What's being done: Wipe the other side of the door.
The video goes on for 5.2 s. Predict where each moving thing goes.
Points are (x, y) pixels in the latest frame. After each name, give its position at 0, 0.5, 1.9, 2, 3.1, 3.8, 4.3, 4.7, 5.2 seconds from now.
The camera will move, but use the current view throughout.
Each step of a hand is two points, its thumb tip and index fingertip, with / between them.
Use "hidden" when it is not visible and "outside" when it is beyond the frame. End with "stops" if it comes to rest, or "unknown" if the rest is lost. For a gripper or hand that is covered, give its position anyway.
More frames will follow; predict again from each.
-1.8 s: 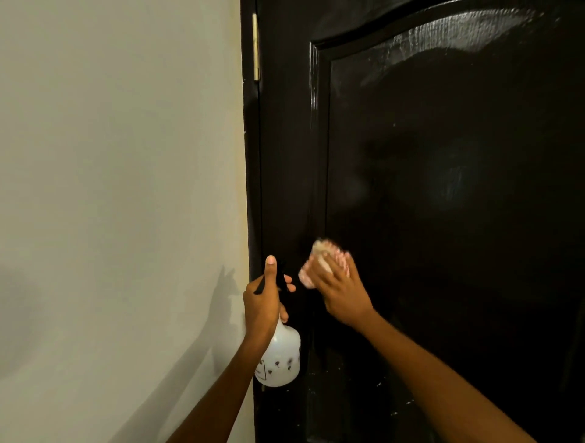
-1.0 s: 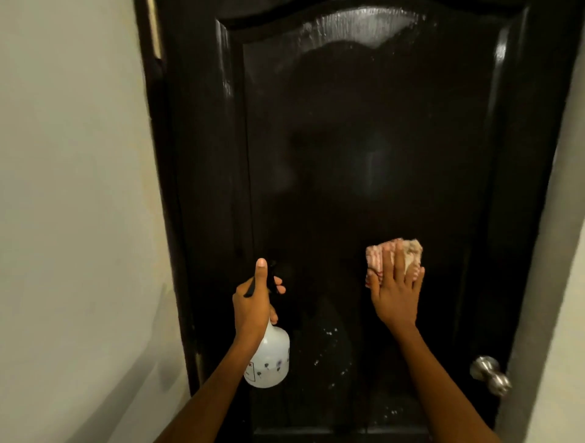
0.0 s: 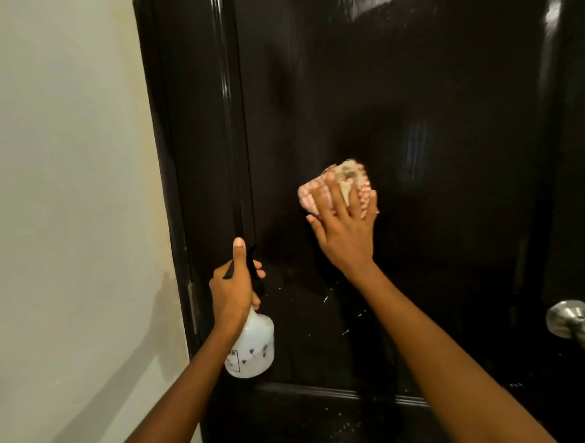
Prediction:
white spray bottle with black trigger: (250, 331) (213, 442) outside outside outside outside outside outside outside
red and white checked cloth: (336, 189) (283, 298) (323, 344) (333, 366) (501, 388) (332, 358) (292, 343) (228, 310) (207, 370)
left hand: (237, 241)/(260, 268) (203, 363)/(227, 366) (274, 383)/(294, 393) (285, 387)/(302, 397) (338, 410)/(352, 420) (207, 401)/(233, 412) (165, 413)/(195, 425) (160, 429)/(192, 432) outside
right hand: (312, 216)/(320, 188) (287, 326)/(275, 303) (319, 372)/(310, 349) (334, 391)/(321, 372) (474, 390)/(495, 367) (322, 384)/(317, 358) (278, 366)/(274, 340) (221, 339)/(210, 316) (211, 392)/(189, 381)

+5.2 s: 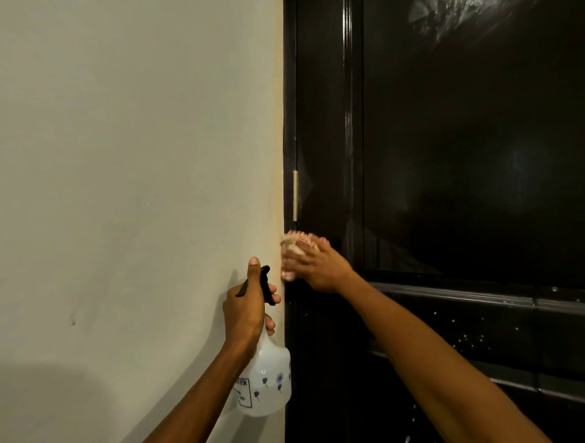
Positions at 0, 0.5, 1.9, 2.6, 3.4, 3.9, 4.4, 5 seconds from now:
white spray bottle with black trigger: (263, 362) (262, 360) (305, 334) (292, 374) (277, 409) (262, 442) (317, 402) (322, 409)
red and white checked cloth: (301, 252) (301, 292) (360, 178) (354, 201) (326, 260) (309, 363) (420, 292) (364, 288)
left hand: (253, 258)/(275, 278) (253, 259)/(276, 282) (295, 240)/(316, 270) (280, 278)/(301, 305) (265, 306)/(287, 334) (256, 330)/(278, 351) (310, 299)/(329, 330) (313, 302)/(333, 331)
right hand: (302, 274)/(283, 260) (313, 313)/(290, 304) (354, 208)/(348, 187) (340, 222)/(342, 197) (316, 285)/(307, 259) (318, 388)/(294, 370) (412, 318)/(406, 291) (356, 311)/(346, 286)

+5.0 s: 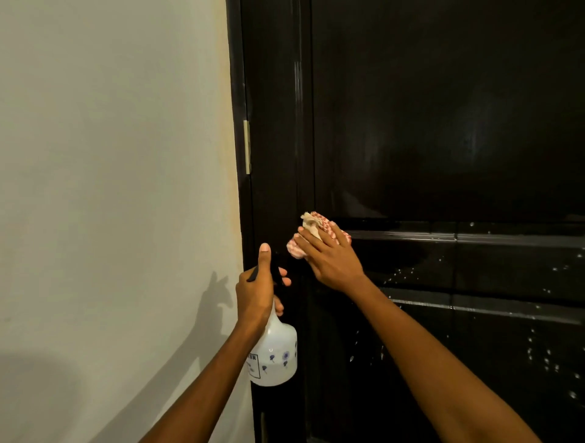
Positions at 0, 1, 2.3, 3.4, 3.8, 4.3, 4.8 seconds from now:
white spray bottle with black trigger: (272, 338) (297, 313) (398, 331) (513, 309) (548, 300) (541, 325) (526, 315)
red and white checked cloth: (317, 235) (341, 195) (474, 237) outside outside outside outside
left hand: (262, 247)/(285, 273) (286, 222)/(308, 251) (397, 230)/(414, 266) (530, 198)/(545, 243) (564, 184)/(581, 232) (556, 214)/(571, 260) (539, 205)/(554, 250)
right hand: (310, 257)/(300, 234) (331, 220)/(324, 195) (456, 260)/(458, 232) outside outside outside outside

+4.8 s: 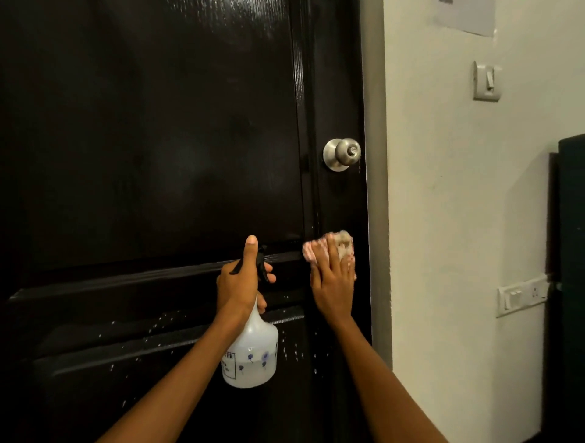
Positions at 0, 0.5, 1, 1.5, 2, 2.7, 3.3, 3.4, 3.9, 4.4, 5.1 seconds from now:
white spray bottle with black trigger: (250, 337) (248, 345) (275, 327) (256, 348) (241, 360) (256, 366) (220, 404) (212, 403) (174, 429) outside outside
red and white checked cloth: (330, 251) (330, 225) (345, 259) (326, 251) (330, 253) (343, 262) (303, 280) (269, 281) (322, 294) (175, 310) (63, 331)
left hand: (249, 237)/(270, 271) (245, 243)/(266, 277) (271, 230)/(288, 269) (254, 248)/(271, 281) (238, 258)/(256, 291) (254, 266)/(271, 298) (212, 302)/(236, 329) (201, 306)/(226, 330) (158, 328)/(188, 349) (30, 389)/(71, 408) outside
right hand: (315, 264)/(320, 241) (314, 237)/(317, 214) (330, 263)/(338, 242) (310, 252)/(316, 232) (315, 261)/(322, 240) (322, 267)/(343, 247) (283, 282)/(297, 264) (248, 295)/(256, 269) (300, 292)/(323, 279) (164, 340)/(164, 311) (31, 373)/(38, 331)

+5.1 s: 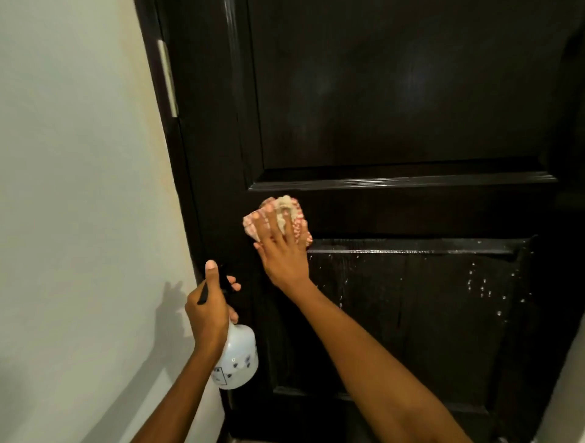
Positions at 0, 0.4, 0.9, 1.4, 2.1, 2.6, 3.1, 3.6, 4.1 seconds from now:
white spray bottle with black trigger: (235, 345) (240, 361) (265, 348) (234, 364) (236, 407) (271, 385) (274, 391) (306, 367) (337, 347)
red and white checked cloth: (277, 221) (310, 239) (387, 256) (291, 253) (284, 294) (431, 278) (314, 346) (454, 265) (358, 256)
left hand: (206, 263)/(234, 283) (219, 277)/(243, 295) (255, 264)/(274, 294) (207, 280)/(232, 301) (215, 314)/(239, 333) (254, 298)/(274, 317) (258, 305)/(276, 326) (293, 286)/(308, 306) (327, 266)/(341, 286)
right hand: (260, 247)/(263, 218) (304, 265)/(295, 242) (362, 272)/(376, 246) (276, 274)/(274, 247) (292, 320)/(269, 298) (402, 276)/(434, 265) (321, 370)/(295, 352) (428, 281)/(453, 255) (350, 276)/(346, 253)

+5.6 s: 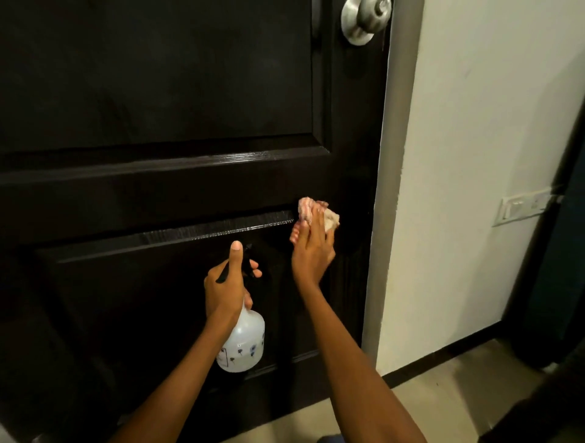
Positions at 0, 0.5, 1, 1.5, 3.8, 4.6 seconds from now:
white spray bottle with black trigger: (241, 328) (243, 336) (229, 353) (234, 352) (282, 377) (233, 378)
red and white checked cloth: (314, 218) (317, 245) (312, 310) (307, 234) (350, 355) (286, 255)
left hand: (233, 243)/(256, 268) (238, 248)/(259, 276) (225, 268)/(245, 293) (226, 277)/(246, 297) (282, 313)/(290, 335) (215, 316)/(236, 329)
right hand: (307, 224)/(319, 209) (315, 247)/(322, 235) (301, 307)/(323, 306) (292, 241)/(314, 223) (347, 349)/(351, 352) (270, 266)/(286, 247)

